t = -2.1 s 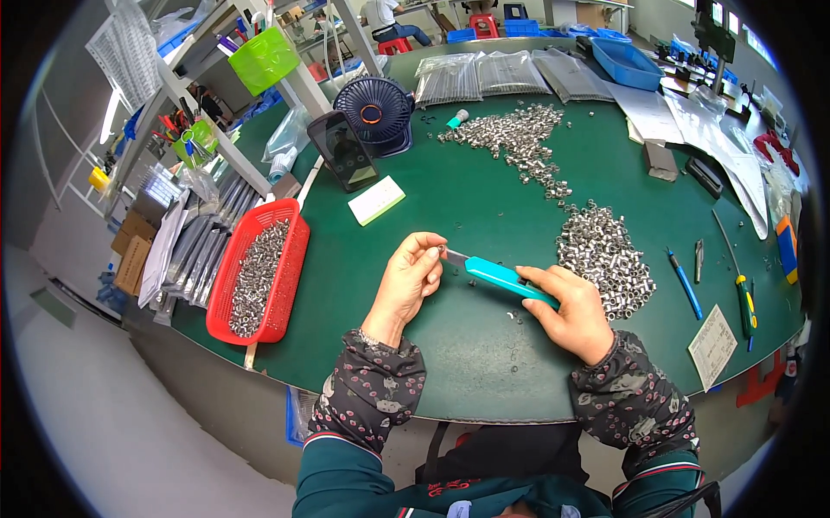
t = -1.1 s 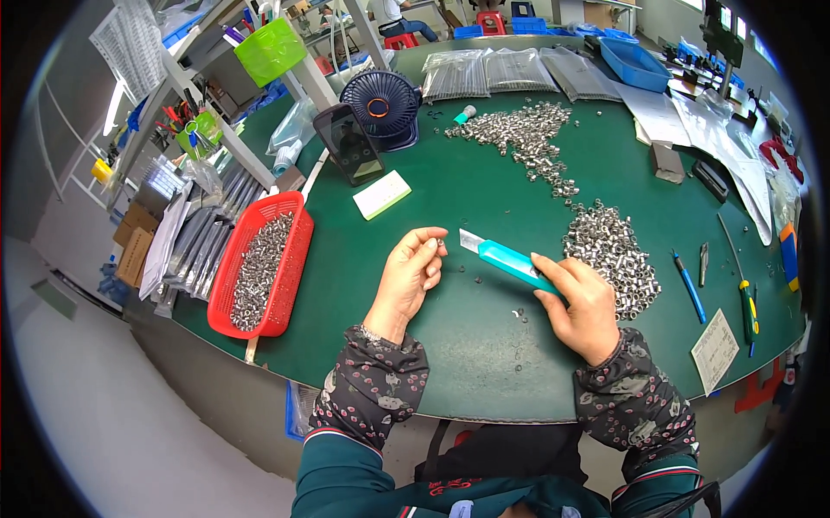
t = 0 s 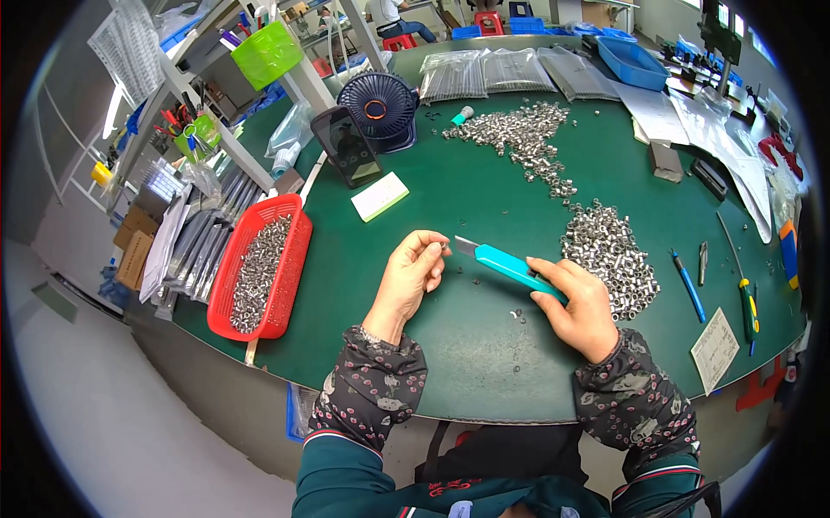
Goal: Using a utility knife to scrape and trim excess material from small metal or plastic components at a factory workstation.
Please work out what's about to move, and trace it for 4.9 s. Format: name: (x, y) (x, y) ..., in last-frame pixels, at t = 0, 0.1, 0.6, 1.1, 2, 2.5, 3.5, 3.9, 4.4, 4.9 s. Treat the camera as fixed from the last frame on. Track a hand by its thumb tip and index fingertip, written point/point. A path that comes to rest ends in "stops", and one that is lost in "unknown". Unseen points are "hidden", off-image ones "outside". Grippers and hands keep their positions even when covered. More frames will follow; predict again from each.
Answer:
teal utility knife: (511, 267) (507, 274) (519, 254) (603, 181) (527, 246) (515, 271) (512, 267) (511, 268) (516, 261) (515, 268)
left hand: (440, 246)/(445, 240) (437, 242)/(442, 240) (435, 248)/(442, 248) (535, 250)/(536, 232) (451, 241)/(458, 233) (446, 236)/(454, 232) (450, 237)/(456, 249) (450, 237)/(452, 254) (442, 232)/(449, 252) (445, 238)/(449, 236)
right hand: (540, 296)/(536, 264) (537, 301)/(531, 270) (548, 288)/(546, 252) (607, 231)/(620, 197) (551, 282)/(551, 245) (538, 299)/(535, 266) (552, 290)/(540, 258) (551, 288)/(540, 259) (553, 289)/(547, 255) (544, 292)/(542, 263)

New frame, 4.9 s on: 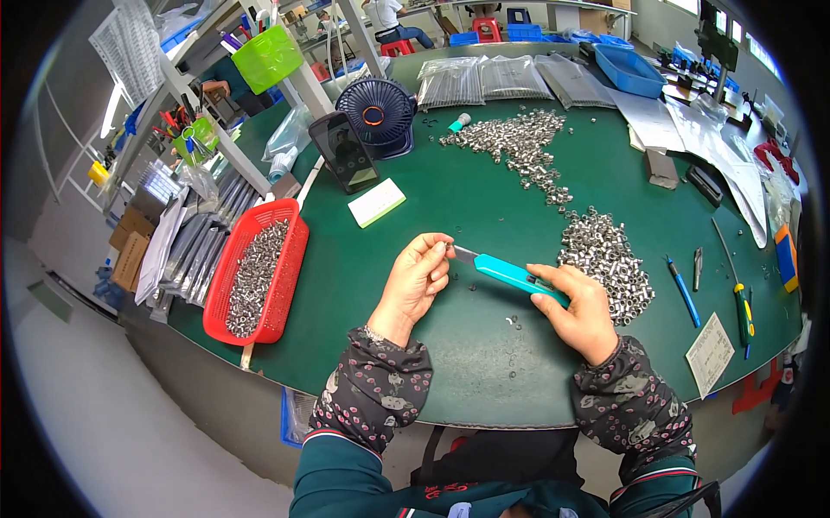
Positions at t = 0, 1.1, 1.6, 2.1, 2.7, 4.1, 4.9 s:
teal utility knife: (511, 275) (521, 260) (505, 280) (514, 258) (508, 277) stops
left hand: (441, 244)/(445, 242) (438, 242)/(448, 241) (441, 242)/(455, 244) (434, 240)/(452, 247) (438, 242)/(446, 241) (442, 242)/(452, 247) (433, 235)/(446, 259)
right hand: (539, 298)/(537, 269) (553, 287)/(554, 257) (534, 301)/(529, 278) (545, 290)/(546, 259) (534, 300)/(531, 274) stops

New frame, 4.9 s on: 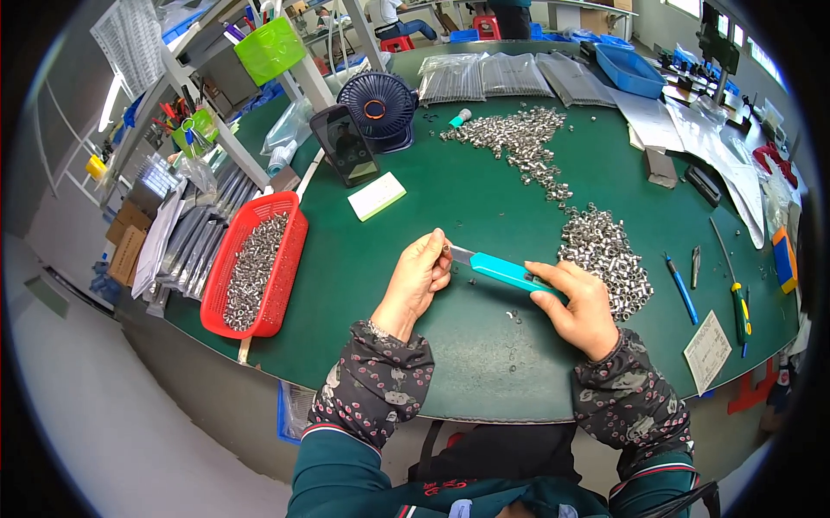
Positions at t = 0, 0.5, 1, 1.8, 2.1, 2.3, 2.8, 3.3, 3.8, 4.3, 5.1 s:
teal utility knife: (507, 272) (589, 191) (601, 182) (526, 246) (513, 269) (509, 273) (511, 271) (509, 273) (526, 255) (523, 259) (508, 272)
left hand: (434, 228)/(447, 253) (437, 238)/(439, 247) (551, 257)/(545, 246) (439, 240)/(446, 240) (439, 232)/(449, 235) (438, 237)/(447, 243) (443, 237)/(451, 253) (440, 234)/(449, 250) (449, 236)/(457, 257) (447, 237)/(457, 233) (441, 239)/(451, 234)
right hand: (537, 296)/(534, 267) (599, 236)/(608, 209) (608, 227)/(618, 201) (551, 274)/(553, 246) (539, 294)/(537, 266) (536, 298)/(533, 269) (545, 293)/(542, 263) (539, 299)/(535, 270) (561, 285)/(559, 249) (551, 288)/(550, 256) (537, 298)/(537, 270)

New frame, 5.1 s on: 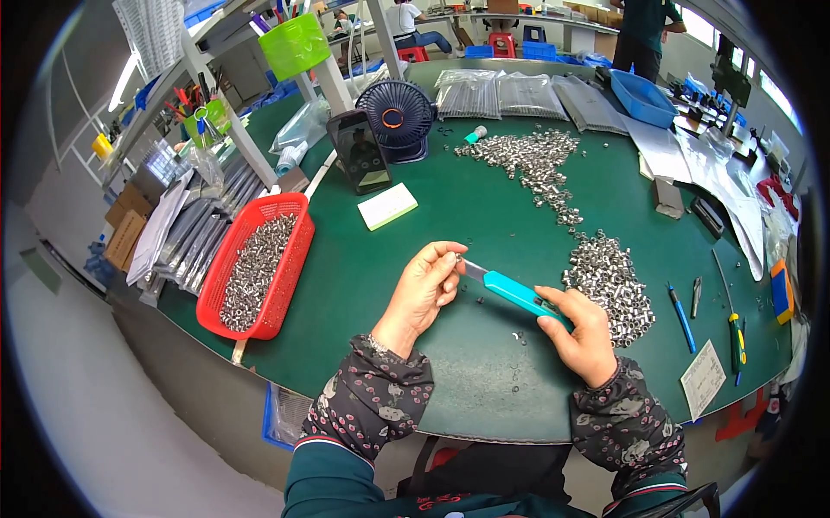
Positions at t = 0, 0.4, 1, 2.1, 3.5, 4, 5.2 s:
teal utility knife: (516, 293) (519, 295) (527, 277) (574, 238) (518, 291) (515, 293) (537, 268)
left hand: (451, 254)/(462, 250) (459, 260)/(466, 259) (453, 253)/(463, 255) (443, 251)/(454, 268) (447, 256)/(455, 252) (454, 256)/(464, 264) (449, 254)/(463, 255)
right hand: (543, 320)/(545, 292) (543, 320)/(540, 295) (552, 308)/(555, 281) (589, 279)/(599, 248) (542, 319)/(543, 291) (542, 320)/(542, 293) (568, 303)/(569, 273)

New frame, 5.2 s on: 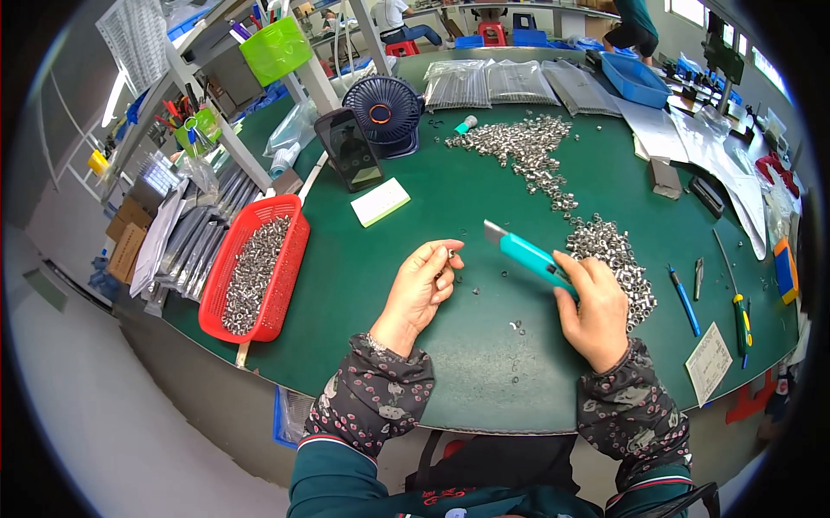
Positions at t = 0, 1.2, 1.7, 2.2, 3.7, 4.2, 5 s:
teal utility knife: (532, 256) (523, 266) (517, 275) (515, 280) (519, 270) (511, 285) (597, 197)
small metal ring: (554, 255) (554, 255) (554, 255) (554, 255) (554, 255) (554, 255) (505, 257)
left hand: (442, 247)/(456, 248) (442, 248)/(454, 254) (446, 252)/(455, 249) (445, 251)/(454, 247) (440, 246)/(455, 245) (445, 253)/(457, 254) (541, 260)/(534, 248)
right hand: (566, 291)/(564, 260) (552, 298)/(555, 268) (544, 304)/(547, 276) (541, 306)/(542, 279) (550, 299)/(552, 269) (541, 311)/(541, 283) (607, 243)/(610, 220)

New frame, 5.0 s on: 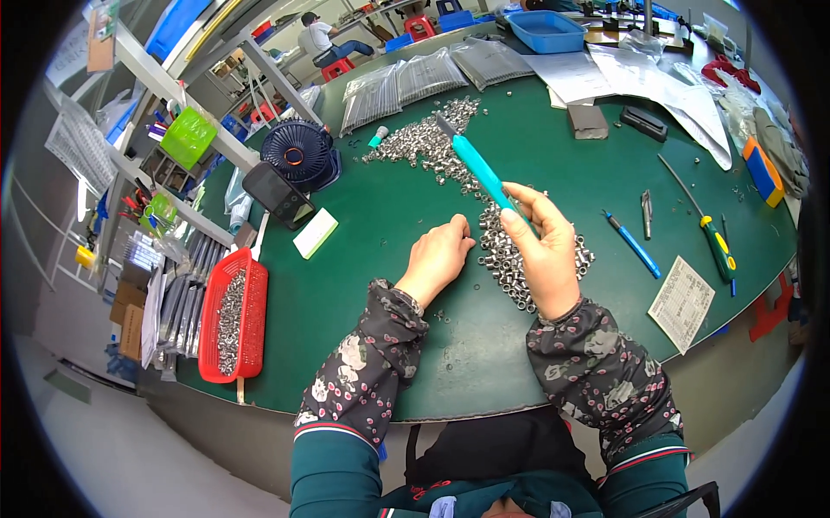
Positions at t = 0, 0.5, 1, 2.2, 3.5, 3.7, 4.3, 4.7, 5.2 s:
teal utility knife: (482, 172) (435, 255) (431, 282) (428, 283) (429, 285) (427, 283) (428, 279) (424, 285) (433, 270)
small metal ring: (410, 257) (379, 266) (370, 271) (368, 269) (372, 272) (372, 273) (368, 271) (371, 274) (372, 266)
left hand: (470, 244)/(461, 235) (376, 266)/(382, 260) (364, 266)/(373, 265) (363, 266)/(373, 265) (365, 265)/(383, 268) (366, 264)/(382, 273) (361, 262)/(378, 274) (366, 263)/(379, 279) (370, 265)/(378, 260)
right hand: (504, 215)/(507, 189) (466, 277)/(462, 250) (462, 301)/(455, 274) (462, 299)/(454, 273) (462, 301)/(454, 275) (463, 300)/(453, 273) (465, 296)/(456, 268) (463, 299)/(452, 272) (471, 294)/(461, 265)

